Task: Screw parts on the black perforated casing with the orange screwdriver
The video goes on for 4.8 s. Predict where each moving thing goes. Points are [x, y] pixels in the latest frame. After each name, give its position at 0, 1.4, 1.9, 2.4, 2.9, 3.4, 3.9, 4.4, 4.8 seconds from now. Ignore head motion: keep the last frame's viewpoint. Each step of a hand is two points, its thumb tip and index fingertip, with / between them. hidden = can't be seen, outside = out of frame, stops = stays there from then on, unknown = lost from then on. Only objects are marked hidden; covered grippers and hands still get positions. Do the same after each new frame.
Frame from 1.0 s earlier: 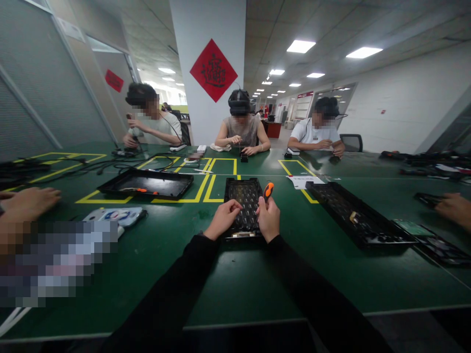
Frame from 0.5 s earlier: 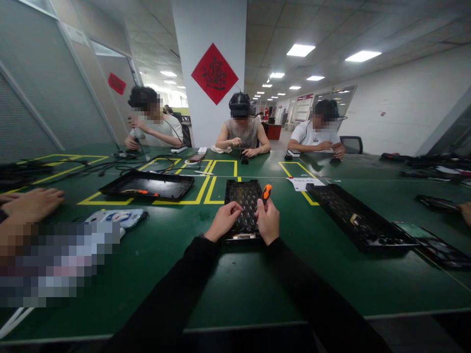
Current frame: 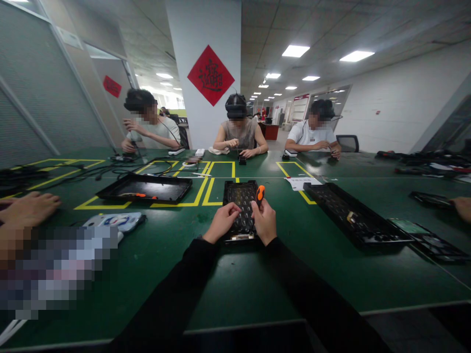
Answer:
left hand: [237, 213]/[240, 212] [237, 212]/[240, 212] [223, 202]/[223, 192] [225, 209]/[223, 194] [223, 210]/[225, 195] [223, 211]/[228, 199] stops
right hand: [255, 204]/[253, 205] [250, 204]/[252, 199] [254, 203]/[255, 194] [254, 203]/[254, 195] [250, 204]/[254, 197] [256, 202]/[250, 198] stops

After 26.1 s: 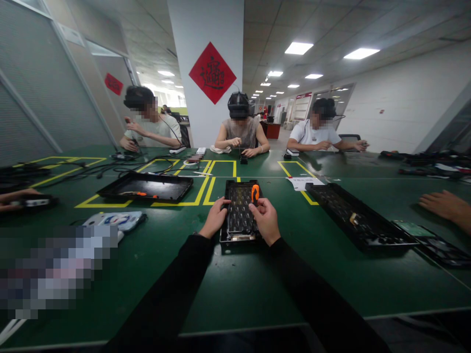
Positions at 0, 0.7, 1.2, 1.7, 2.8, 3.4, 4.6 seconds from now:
orange-handled screwdriver: [255, 200] [254, 200] [254, 200] [254, 200] [255, 199] [256, 200] [223, 181]
left hand: [224, 211]/[231, 203] [224, 211]/[231, 202] [224, 211]/[231, 203] [225, 211]/[231, 203] [234, 210]/[239, 208] [252, 220]/[252, 230] [219, 197]/[220, 197]
right hand: [252, 206]/[254, 204] [251, 206]/[253, 202] [250, 206]/[255, 198] [254, 205]/[253, 198] [254, 204]/[256, 198] [254, 204]/[256, 198] [257, 205]/[260, 191]

